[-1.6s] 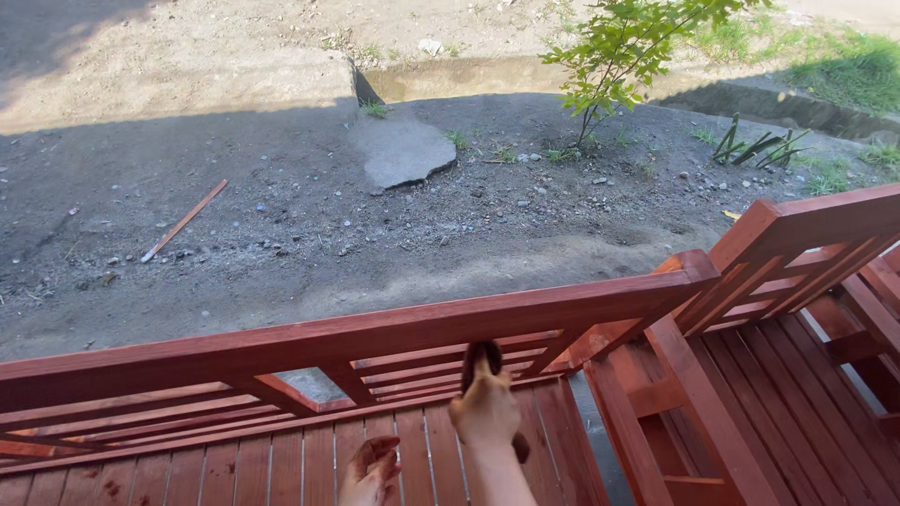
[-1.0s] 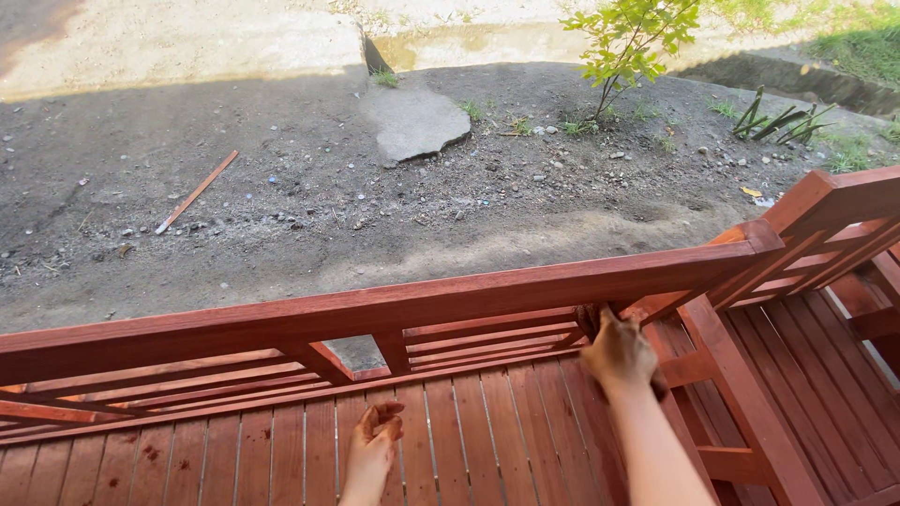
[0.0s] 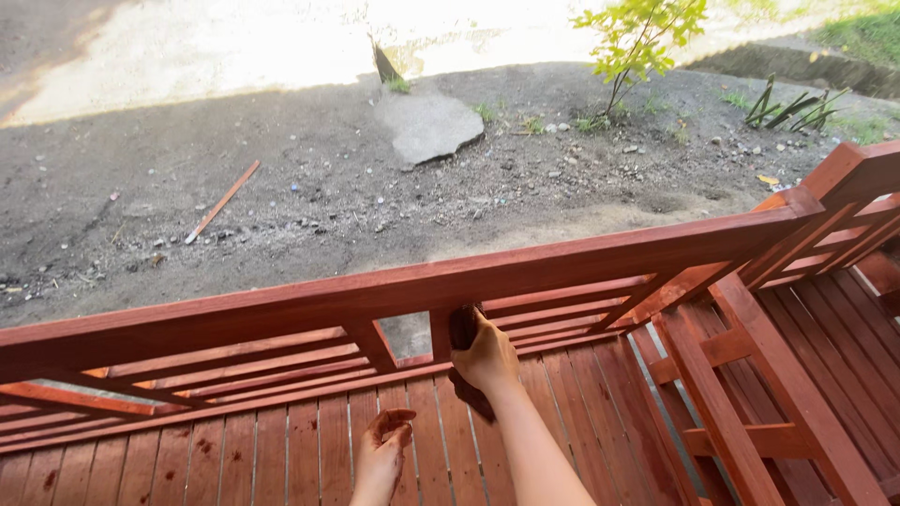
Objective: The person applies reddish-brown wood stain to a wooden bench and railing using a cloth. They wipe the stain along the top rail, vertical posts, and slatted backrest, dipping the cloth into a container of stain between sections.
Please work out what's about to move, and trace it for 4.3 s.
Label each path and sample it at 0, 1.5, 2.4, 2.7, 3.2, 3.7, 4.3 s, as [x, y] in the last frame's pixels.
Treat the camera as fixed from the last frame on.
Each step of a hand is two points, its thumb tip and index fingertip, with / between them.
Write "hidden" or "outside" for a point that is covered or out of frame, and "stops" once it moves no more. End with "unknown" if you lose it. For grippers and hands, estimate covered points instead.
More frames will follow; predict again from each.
dark brown stain-soaked cloth: [465, 351] [601, 338] [624, 341] [607, 351] [534, 347] [459, 391] [470, 419]
left hand: [406, 426]/[413, 413] [491, 428]/[494, 417] [477, 416]/[479, 405] [505, 424]/[505, 413] [456, 433]/[457, 420] [433, 439]/[429, 431] [430, 451]/[427, 437]
right hand: [457, 350]/[470, 311] [590, 350]/[608, 313] [597, 343]/[610, 302] [606, 370]/[619, 341] [522, 363]/[540, 338] [456, 368]/[447, 335] [464, 399]/[462, 374]

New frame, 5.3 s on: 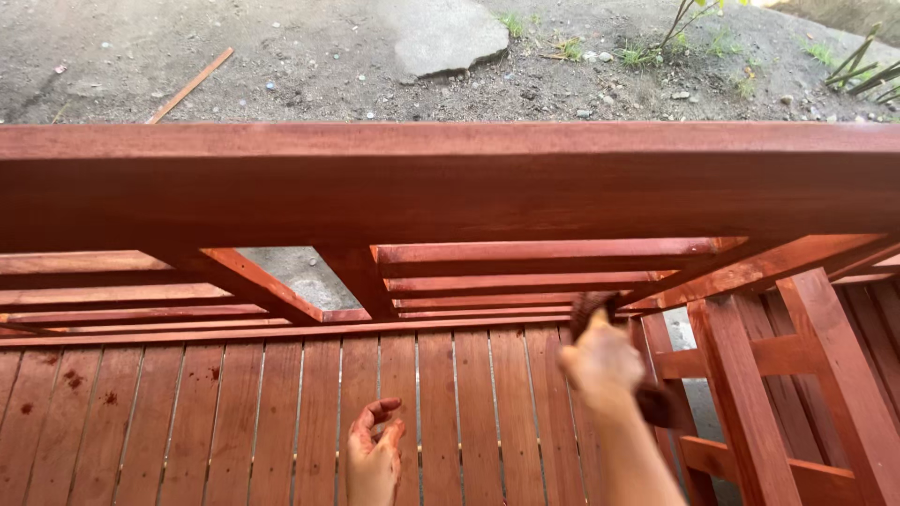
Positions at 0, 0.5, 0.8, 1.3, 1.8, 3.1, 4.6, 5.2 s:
dark brown stain-soaked cloth: [612, 351] [399, 375] [434, 361] [550, 329] [596, 366] [499, 342] [460, 359] [433, 362]
left hand: [397, 423]/[395, 405] [366, 429]/[362, 409] [384, 421]/[380, 403] [414, 417]/[411, 397] [444, 422]/[440, 401] [433, 357]/[432, 342] [338, 422]/[346, 409] [398, 411]/[400, 397]
right hand: [567, 350]/[596, 323] [385, 348]/[389, 302] [423, 371]/[432, 309] [536, 339]/[553, 297] [589, 385]/[609, 333] [495, 367]/[511, 317] [455, 364]/[478, 317] [424, 377]/[434, 337]

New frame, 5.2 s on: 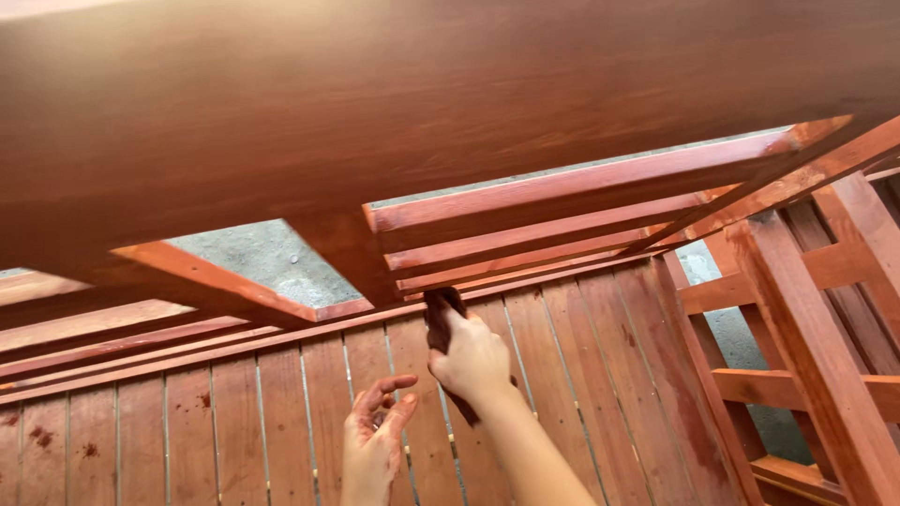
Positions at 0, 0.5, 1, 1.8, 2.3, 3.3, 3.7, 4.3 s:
dark brown stain-soaked cloth: [444, 337] [593, 300] [467, 328] [400, 328] [567, 293] [602, 279] [616, 340] [454, 333]
left hand: [416, 396]/[415, 381] [456, 371]/[459, 360] [458, 343]/[458, 334] [404, 404]/[403, 393] [458, 399]/[461, 386] [478, 400]/[482, 388] [466, 400]/[470, 386] [403, 398]/[409, 384]
right hand: [437, 355]/[440, 310] [580, 325]/[590, 284] [464, 347]/[467, 297] [388, 344]/[401, 315] [551, 306]/[578, 257] [593, 297]/[609, 282] [602, 334]/[627, 295] [443, 353]/[462, 290]

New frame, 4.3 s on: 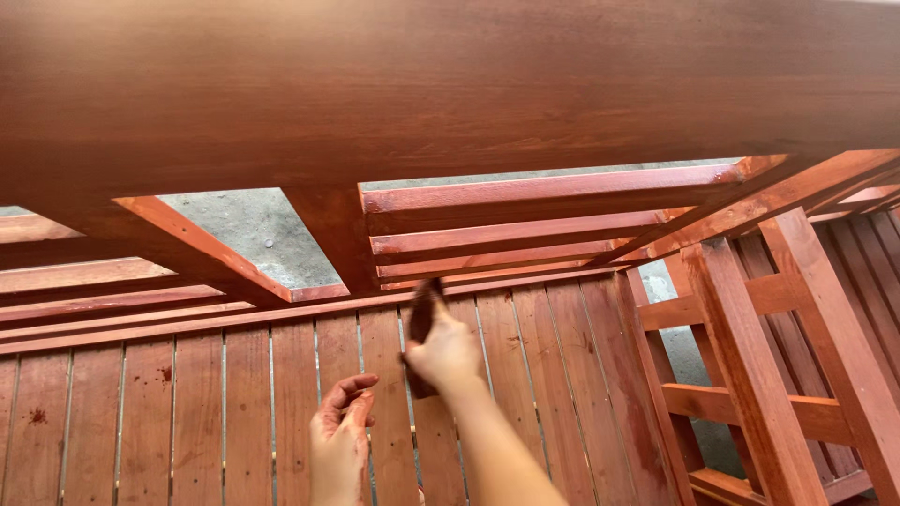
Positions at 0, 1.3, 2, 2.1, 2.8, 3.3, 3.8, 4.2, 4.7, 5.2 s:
dark brown stain-soaked cloth: [423, 332] [382, 326] [389, 290] [373, 303] [385, 304] [421, 279] [365, 294] [392, 237] [626, 237] [698, 281]
left hand: [368, 390]/[374, 378] [336, 375]/[332, 356] [354, 367]/[353, 349] [354, 360]/[354, 344] [363, 384]/[334, 372] [360, 376]/[322, 361] [331, 363]/[310, 350] [308, 366]/[277, 352] [422, 326]/[400, 300] [612, 290]/[603, 257]
right hand: [411, 350]/[435, 292] [369, 329]/[384, 246] [379, 309]/[389, 231] [368, 308]/[388, 219] [377, 332]/[385, 251] [405, 327]/[400, 228] [359, 262]/[348, 193] [399, 270]/[368, 156] [621, 253]/[635, 153] [694, 311]/[705, 227]

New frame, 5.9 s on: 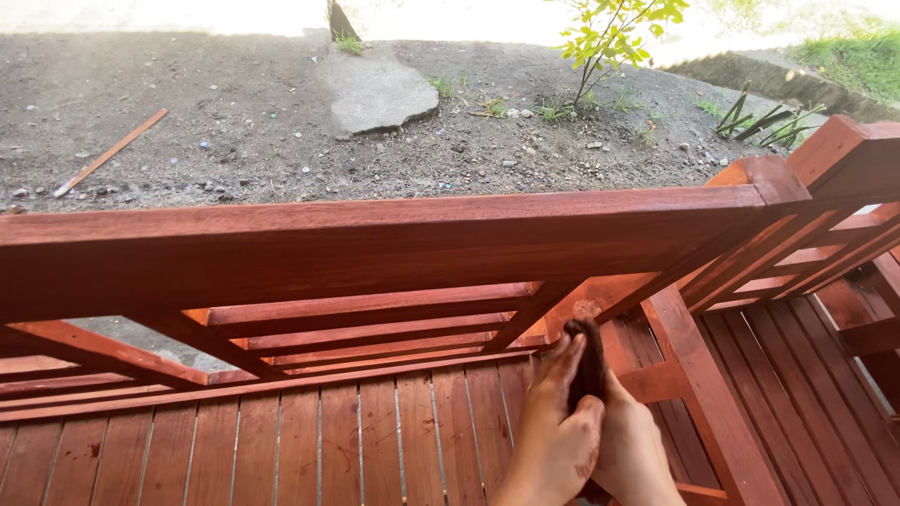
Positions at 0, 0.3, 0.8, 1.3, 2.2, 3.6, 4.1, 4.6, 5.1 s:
dark brown stain-soaked cloth: [586, 377] [584, 352] [502, 409] [498, 375] [492, 372] [456, 399] [471, 387] [299, 411] [351, 422]
left hand: [582, 397]/[574, 336] [464, 415]/[464, 385] [461, 407]/[463, 382] [501, 356]/[490, 331] [488, 366]/[470, 322] [458, 394]/[444, 367] [434, 425]/[422, 399] [280, 485]/[275, 459] [288, 478]/[284, 447]
right hand: [563, 394]/[579, 348] [576, 354]/[592, 297] [494, 396]/[504, 368] [482, 377]/[484, 355] [482, 382]/[481, 344] [447, 408]/[444, 396] [455, 405]/[475, 371] [292, 432]/[316, 366] [344, 441]/[357, 384]

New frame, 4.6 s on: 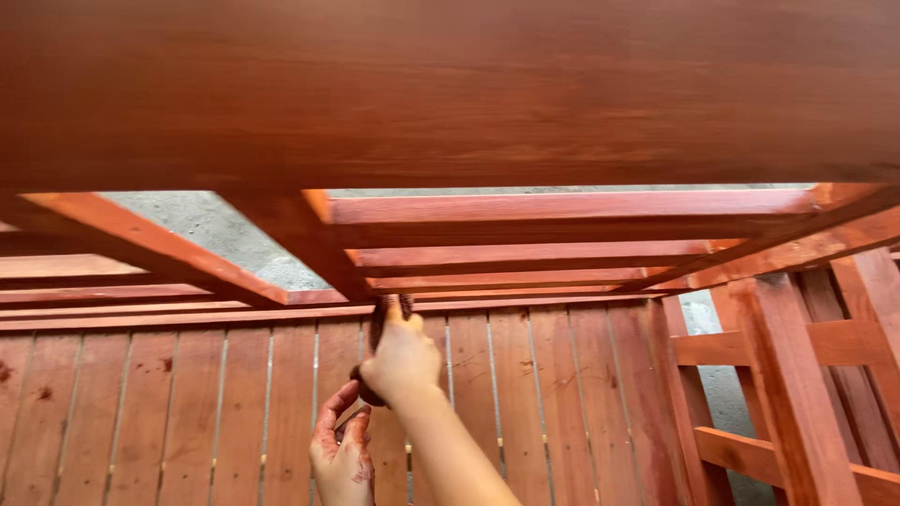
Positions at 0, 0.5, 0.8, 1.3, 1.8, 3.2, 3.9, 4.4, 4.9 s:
dark brown stain-soaked cloth: [382, 340] [449, 359] [467, 325] [528, 322] [614, 370] [381, 261] [683, 292] [831, 276] [619, 349]
left hand: [361, 414]/[353, 386] [371, 409]/[365, 376] [355, 408]/[348, 376] [381, 403]/[378, 370] [433, 395]/[432, 363] [378, 392]/[356, 366] [520, 364]/[511, 335] [593, 371]/[591, 339] [519, 409]/[514, 380]
right hand: [376, 363]/[399, 291] [440, 379]/[454, 316] [441, 350]/[477, 293] [517, 348]/[525, 277] [603, 376]/[644, 326] [372, 297]/[351, 182] [664, 338]/[704, 268] [796, 309]/[850, 240] [600, 345]/[634, 306]

